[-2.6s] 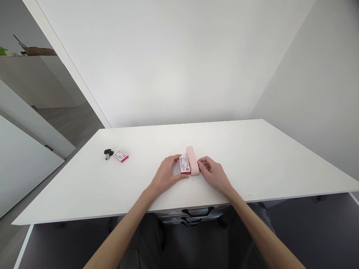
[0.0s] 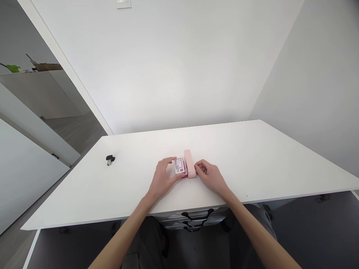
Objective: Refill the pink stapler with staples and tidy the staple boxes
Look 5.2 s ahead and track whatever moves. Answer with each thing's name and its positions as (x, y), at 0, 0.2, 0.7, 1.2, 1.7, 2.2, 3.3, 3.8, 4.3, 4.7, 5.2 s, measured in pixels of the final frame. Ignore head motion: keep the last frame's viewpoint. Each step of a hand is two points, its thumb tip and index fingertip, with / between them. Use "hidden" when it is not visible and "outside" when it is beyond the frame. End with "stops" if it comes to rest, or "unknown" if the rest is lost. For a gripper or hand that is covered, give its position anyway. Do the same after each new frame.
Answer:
small black staple remover: (110, 159) (110, 159) (110, 159) (110, 159) (135, 160) (160, 162) (180, 157) stops
left hand: (182, 173)/(177, 159) (184, 174)/(180, 160) (182, 175)/(176, 158) (121, 160)/(109, 151) (137, 164)/(138, 156) (158, 165)/(159, 154) (173, 153)/(182, 155) (169, 153)/(178, 158) (137, 156)/(145, 156) (137, 156)/(145, 156) (140, 157)/(147, 157)
right hand: (196, 167)/(195, 169) (196, 166)/(195, 170) (196, 166)/(195, 169) (196, 167)/(195, 170) (196, 167)/(195, 170) (196, 167)/(195, 170) (196, 166)/(195, 169) (196, 165)/(196, 169) (153, 188)/(154, 175) (154, 169)/(162, 158) (157, 165)/(169, 155)

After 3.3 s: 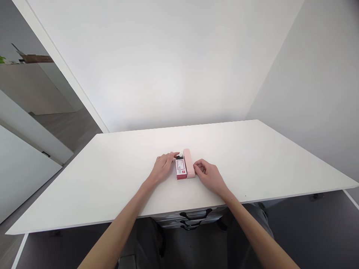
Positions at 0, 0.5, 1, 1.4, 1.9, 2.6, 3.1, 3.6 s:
pink stapler: (189, 163) (189, 163) (189, 163) (189, 163) (191, 163) (205, 161) (217, 158) (240, 155)
red and white staple box: (182, 178) (182, 178) (182, 178) (182, 178) (184, 178) (198, 175) (211, 172) (234, 168)
red and white staple box: (181, 167) (181, 167) (181, 167) (181, 167) (184, 167) (197, 165) (210, 162) (233, 158)
small black staple remover: (179, 157) (178, 159) (178, 159) (178, 159) (180, 158) (191, 155) (202, 152) (222, 150)
left hand: (172, 153)/(181, 154) (167, 153)/(176, 157) (134, 156)/(143, 155) (134, 156)/(142, 155) (137, 156)/(144, 156) (139, 156)/(146, 155) stops
right hand: (195, 166)/(194, 169) (196, 165)/(195, 169) (151, 189)/(152, 175) (152, 169)/(160, 158) (155, 165)/(167, 154) (169, 161)/(180, 152) (181, 158)/(190, 149) (203, 154)/(208, 146)

